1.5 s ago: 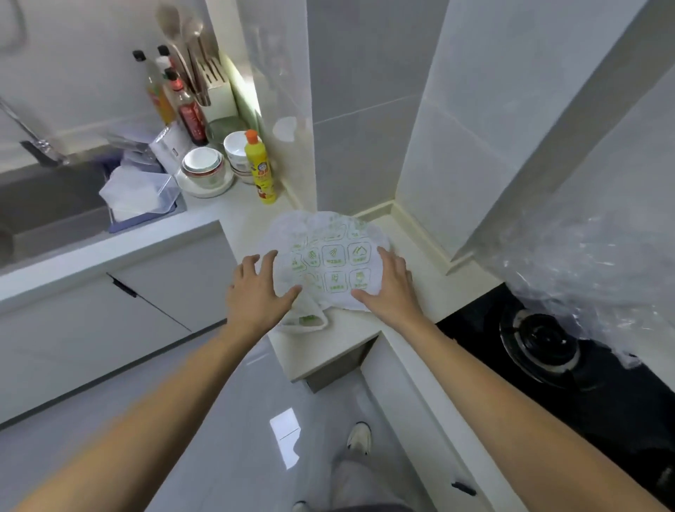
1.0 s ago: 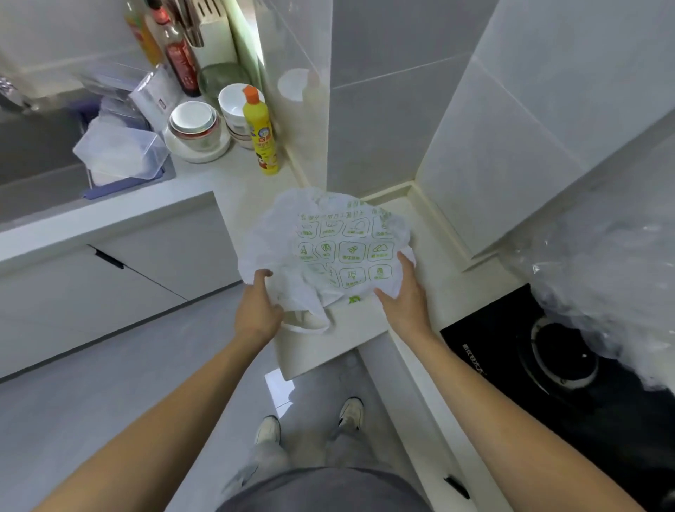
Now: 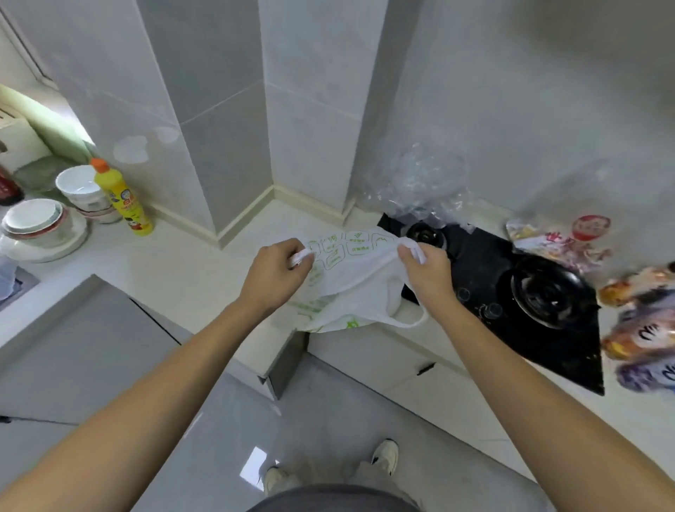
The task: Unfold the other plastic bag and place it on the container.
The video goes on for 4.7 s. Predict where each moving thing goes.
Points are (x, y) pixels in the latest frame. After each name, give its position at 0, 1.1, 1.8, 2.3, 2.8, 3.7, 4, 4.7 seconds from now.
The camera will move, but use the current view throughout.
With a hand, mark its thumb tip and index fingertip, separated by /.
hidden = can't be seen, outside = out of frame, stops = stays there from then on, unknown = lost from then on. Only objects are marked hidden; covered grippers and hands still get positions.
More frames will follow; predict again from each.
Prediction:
white plastic bag with green print: (353, 280) (652, 344) (602, 315) (572, 323) (547, 339) (538, 340) (533, 340) (534, 350)
left hand: (309, 257)/(303, 269) (654, 257)/(637, 245) (579, 292)/(586, 284) (570, 327)/(540, 300) (538, 337)/(509, 305) (501, 297)/(516, 306) (504, 321)/(514, 306) (506, 319)/(505, 309)
right hand: (402, 251)/(417, 266) outside (669, 309)/(657, 289) (623, 334)/(609, 320) (616, 369)/(624, 355) (616, 360)/(607, 359) (601, 362)/(598, 351) (597, 355)/(601, 352)

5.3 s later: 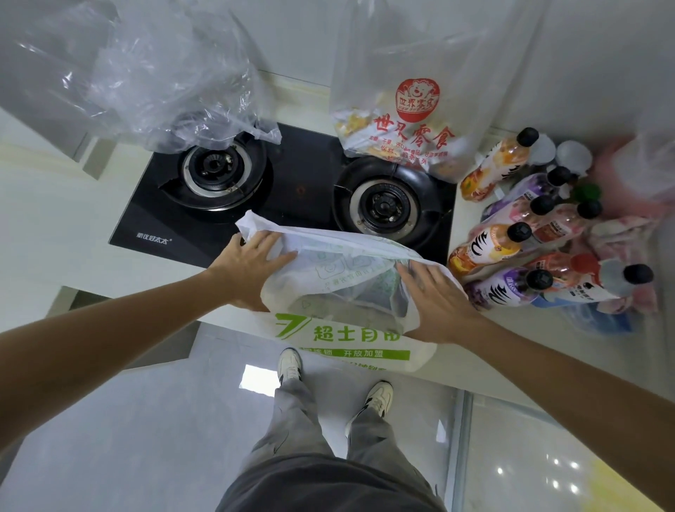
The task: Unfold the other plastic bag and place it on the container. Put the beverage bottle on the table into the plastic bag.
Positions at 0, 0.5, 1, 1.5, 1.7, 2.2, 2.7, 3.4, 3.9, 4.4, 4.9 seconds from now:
orange drink bottle with black cap: (487, 248) (487, 248) (487, 248) (487, 248) (487, 248) (487, 248) (489, 253) (469, 227) (350, 283) (342, 314) (342, 317)
purple drink bottle with black lettering: (506, 288) (506, 288) (506, 288) (506, 288) (506, 288) (506, 288) (520, 296) (542, 271) (408, 309) (381, 327) (380, 328)
left hand: (280, 313)/(297, 244) (290, 325)/(299, 260) (287, 342)/(319, 295) (306, 330)/(320, 291) (331, 314)/(339, 277) (511, 263)/(532, 224) (519, 254)/(541, 221) (518, 213)/(505, 188) (375, 280)/(367, 261) (358, 315)/(349, 302) (358, 321)/(347, 307)
right hand: (394, 333)/(403, 263) (396, 343)/(407, 281) (398, 358)/(388, 304) (391, 323)/(383, 294) (404, 306)/(402, 285) (525, 277)/(549, 255) (524, 286)/(546, 277) (560, 240)/(585, 239) (414, 286)/(437, 288) (382, 321)/(401, 311) (379, 326)/(396, 307)

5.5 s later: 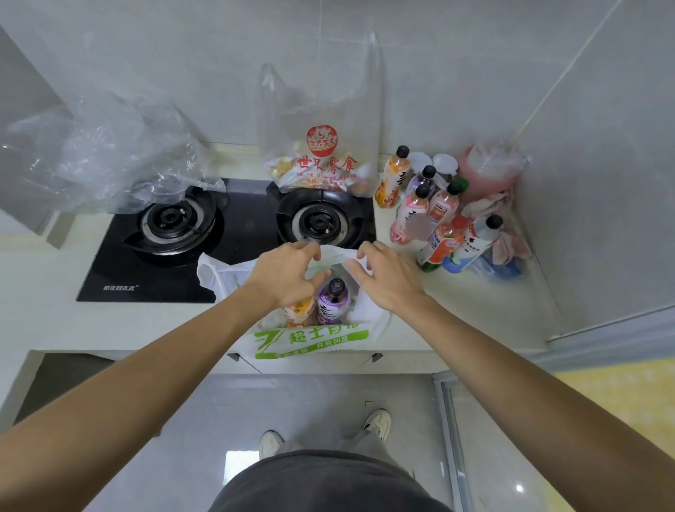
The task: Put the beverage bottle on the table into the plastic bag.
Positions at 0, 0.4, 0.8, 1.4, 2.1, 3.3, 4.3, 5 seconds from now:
pink drink bottle with black lettering: (410, 214) (410, 214) (409, 216) (400, 214) (316, 235) (306, 269) hidden (305, 262)
red-capped drink bottle: (442, 243) (443, 242) (445, 241) (441, 236) (360, 233) (336, 262) hidden hidden
left hand: (330, 270)/(318, 257) (403, 223)/(399, 202) (430, 195)/(423, 180) (419, 198)/(410, 187) (328, 209)/(308, 207) (315, 258)/(301, 248) (461, 200)/(453, 186) (458, 201)/(453, 193)
right hand: (351, 258)/(361, 257) (434, 230)/(443, 213) (452, 225)/(461, 218) (442, 218)/(455, 211) (357, 209)/(372, 209) (328, 258)/(342, 246) (486, 222)/(494, 213) (484, 219)/(496, 220)

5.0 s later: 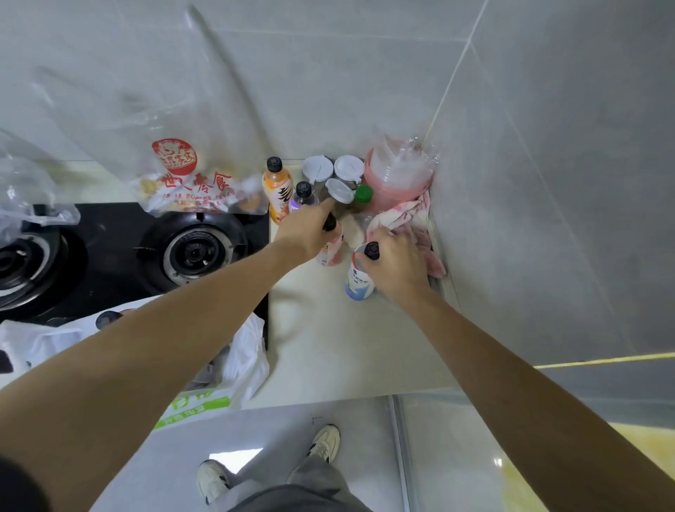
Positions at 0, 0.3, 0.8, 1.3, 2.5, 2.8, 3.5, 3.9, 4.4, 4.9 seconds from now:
white plastic bag with green print: (206, 369) (206, 369) (206, 369) (206, 369) (206, 369) (206, 369) (206, 369) (206, 369) (176, 358) (181, 349)
pink bottle with red and white label: (331, 241) (308, 254) (229, 281) (106, 307) (64, 382) (76, 378) (78, 386) (66, 382) stops
white and blue bottle with black cap: (362, 272) (349, 277) (293, 287) (210, 326) (195, 357) (193, 363) (178, 374) (177, 378) (209, 361) (213, 352)
left hand: (332, 227)/(326, 217) (311, 243)/(298, 233) (210, 269)/(188, 266) (10, 306)/outside (29, 377)/(2, 382) (45, 373)/(21, 377) (54, 381)/(34, 371) (146, 351)/(144, 325) (221, 361)/(219, 328) (217, 366)/(217, 328)
right hand: (360, 250)/(377, 249) (341, 261)/(359, 260) (265, 280)/(285, 283) (153, 322)/(168, 335) (167, 341)/(193, 338) (173, 350)/(197, 342) (173, 355)/(197, 344) (209, 324)/(227, 332) (261, 335)/(262, 342) (269, 312)/(277, 324)

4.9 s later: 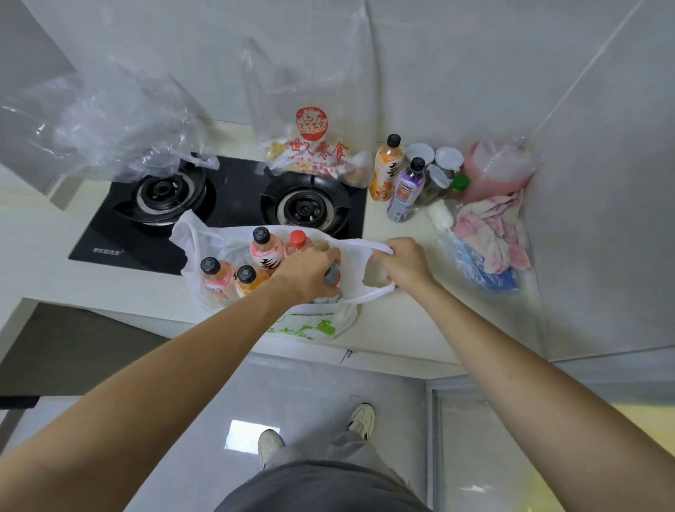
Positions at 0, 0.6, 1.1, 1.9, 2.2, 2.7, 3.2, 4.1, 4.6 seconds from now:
white plastic bag with green print: (285, 283) (279, 287) (281, 287) (296, 299) stops
white and blue bottle with black cap: (329, 279) (332, 297) (328, 299) (322, 302) stops
orange drink bottle with black cap: (386, 168) (386, 168) (386, 168) (386, 168) (388, 168) (385, 173) (315, 176) (167, 218) (186, 240)
purple bottle with red and white label: (406, 190) (406, 190) (406, 190) (411, 183) (407, 185) (403, 185) (374, 186) (201, 204) (217, 230)
left hand: (335, 289)/(336, 260) (336, 311)/(338, 282) (340, 306)/(338, 278) (391, 161)/(385, 142) (399, 152)/(397, 131) (395, 153)/(386, 147) (325, 146)/(309, 138) (152, 184)/(136, 187) (183, 209)/(166, 210)
right hand: (380, 256)/(387, 266) (355, 263)/(368, 251) (357, 258)/(368, 248) (414, 174)/(425, 160) (409, 169)/(419, 160) (403, 170)/(418, 170) (370, 158)/(388, 163) (190, 169)/(212, 174) (207, 207)/(225, 208)

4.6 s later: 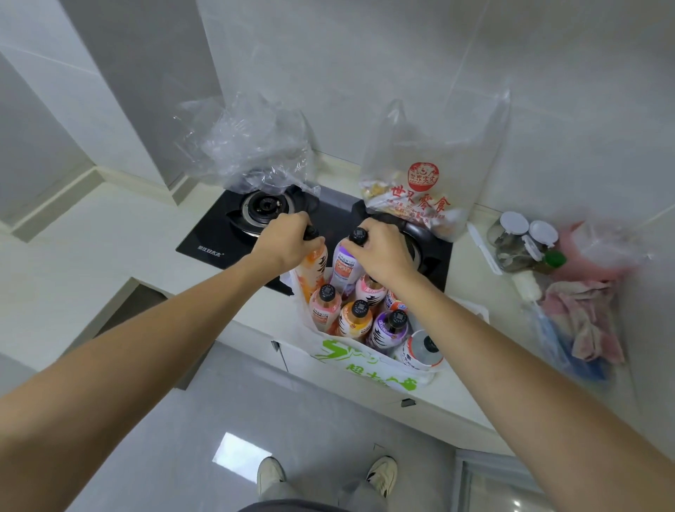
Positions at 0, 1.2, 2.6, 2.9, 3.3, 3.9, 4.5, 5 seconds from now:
white plastic bag with green print: (369, 336) (369, 336) (358, 328) (361, 328) (368, 328) (377, 309) (379, 284) (400, 291)
purple bottle with red and white label: (348, 263) (332, 270) hidden hidden (346, 255) stops
left hand: (322, 237)/(306, 234) (313, 272)/(311, 258) (295, 224)/(299, 234) (298, 230)/(304, 238) (316, 231)/(323, 236) (310, 209)/(321, 216) (343, 164)/(353, 174) (399, 157)/(409, 171)
right hand: (346, 240)/(363, 245) (330, 267)/(329, 249) (310, 260)/(312, 254) (309, 262)/(311, 254) (428, 296)/(454, 287) (489, 241)/(479, 254) (499, 195)/(481, 209) (590, 207)/(564, 219)

